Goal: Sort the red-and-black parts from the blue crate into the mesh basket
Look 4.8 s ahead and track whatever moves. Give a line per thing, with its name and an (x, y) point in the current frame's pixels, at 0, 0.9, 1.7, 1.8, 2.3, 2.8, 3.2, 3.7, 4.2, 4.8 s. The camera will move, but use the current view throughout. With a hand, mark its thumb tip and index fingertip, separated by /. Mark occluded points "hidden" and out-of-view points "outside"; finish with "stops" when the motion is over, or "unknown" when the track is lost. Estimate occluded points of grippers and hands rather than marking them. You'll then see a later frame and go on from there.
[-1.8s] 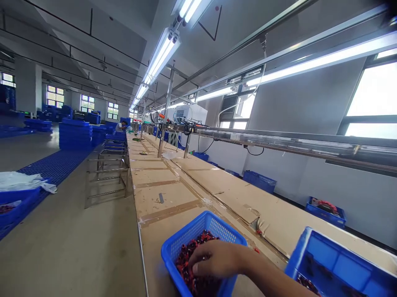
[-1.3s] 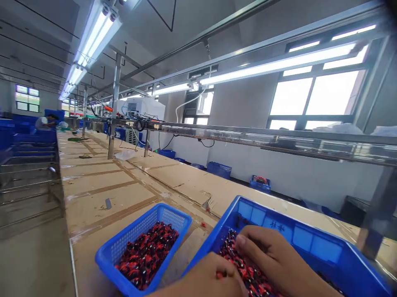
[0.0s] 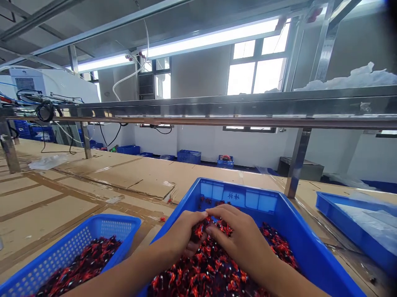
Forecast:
handful of red-and-black parts: (201, 229) (192, 228) (200, 239) (202, 241) (206, 235) (199, 229) (210, 225) (209, 239) (213, 229) (210, 230)
left hand: (206, 212)/(205, 232) (202, 208)/(196, 226) (204, 208)/(206, 241) (205, 207)/(206, 239) (215, 219)/(203, 233) (217, 233)/(204, 231) (220, 242)/(212, 232) (216, 218)/(213, 230) (211, 212)/(214, 223) (211, 209)/(207, 228)
right hand: (212, 227)/(204, 215) (222, 234)/(210, 225) (199, 253)/(202, 242) (201, 252)/(200, 243) (215, 243)/(205, 235) (218, 219)/(220, 224) (218, 213)/(220, 227) (236, 215)/(236, 221) (205, 232)/(212, 230) (216, 234)/(211, 222)

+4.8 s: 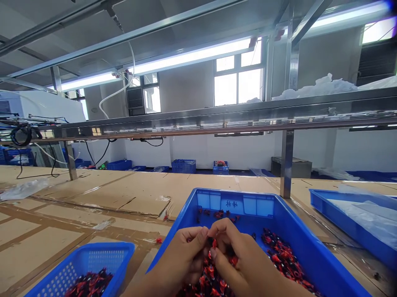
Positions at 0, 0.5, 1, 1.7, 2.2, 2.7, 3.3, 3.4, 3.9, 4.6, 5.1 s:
handful of red-and-black parts: (210, 249) (191, 248) (195, 249) (198, 243) (203, 245) (206, 250) (198, 245) (196, 251) (203, 242) (187, 251) (188, 260)
left hand: (208, 225)/(207, 247) (201, 230)/(206, 232) (206, 223)/(209, 225) (203, 219)/(206, 238) (200, 220)/(212, 245) (209, 246)/(212, 251) (203, 226)/(206, 247) (205, 227)/(209, 243) (204, 224)/(216, 223) (197, 235)/(200, 230) (200, 225)/(206, 234)
right hand: (216, 253)/(210, 240) (214, 243)/(207, 235) (213, 243)/(205, 236) (218, 240)/(215, 236) (207, 251)/(209, 236) (218, 245)/(208, 235) (222, 221)/(222, 232) (214, 232)/(215, 235) (212, 241)/(217, 225) (213, 250)/(206, 240) (218, 228)/(217, 245)

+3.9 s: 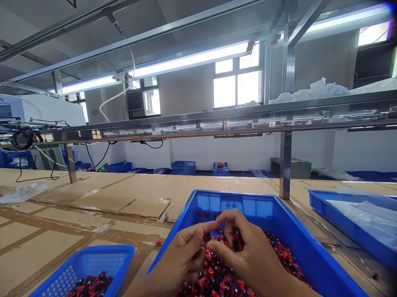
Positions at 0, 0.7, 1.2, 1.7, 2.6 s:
handful of red-and-black parts: (202, 244) (187, 254) (188, 262) (199, 264) hidden
left hand: (204, 226)/(215, 225) (196, 237)/(200, 232) (199, 227)/(206, 236) (195, 223)/(204, 226) (218, 248)/(209, 218)
right hand: (212, 243)/(216, 227) (212, 252)/(205, 242) (217, 230)/(216, 246) (205, 282)/(195, 273) (223, 237)/(224, 237)

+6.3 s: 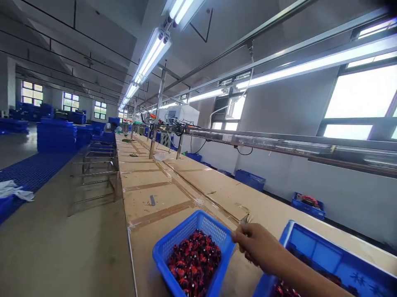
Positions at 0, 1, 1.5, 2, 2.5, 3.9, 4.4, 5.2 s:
right hand: (233, 233)/(238, 248) outside outside outside outside outside outside outside

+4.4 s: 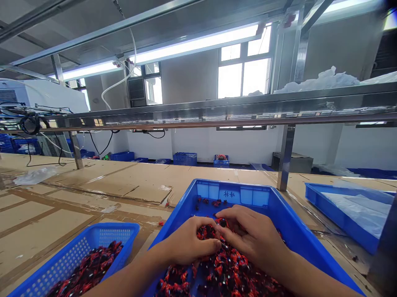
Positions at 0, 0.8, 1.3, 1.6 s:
handful of red-and-black parts: (207, 233) (192, 228) (195, 233) (195, 230)
left hand: (219, 243)/(223, 234) (199, 206)/(205, 213) (206, 214)/(211, 219) (203, 209)/(208, 216)
right hand: (220, 228)/(216, 220) (203, 238)/(203, 235) (205, 249)/(206, 246) (213, 241)/(214, 247)

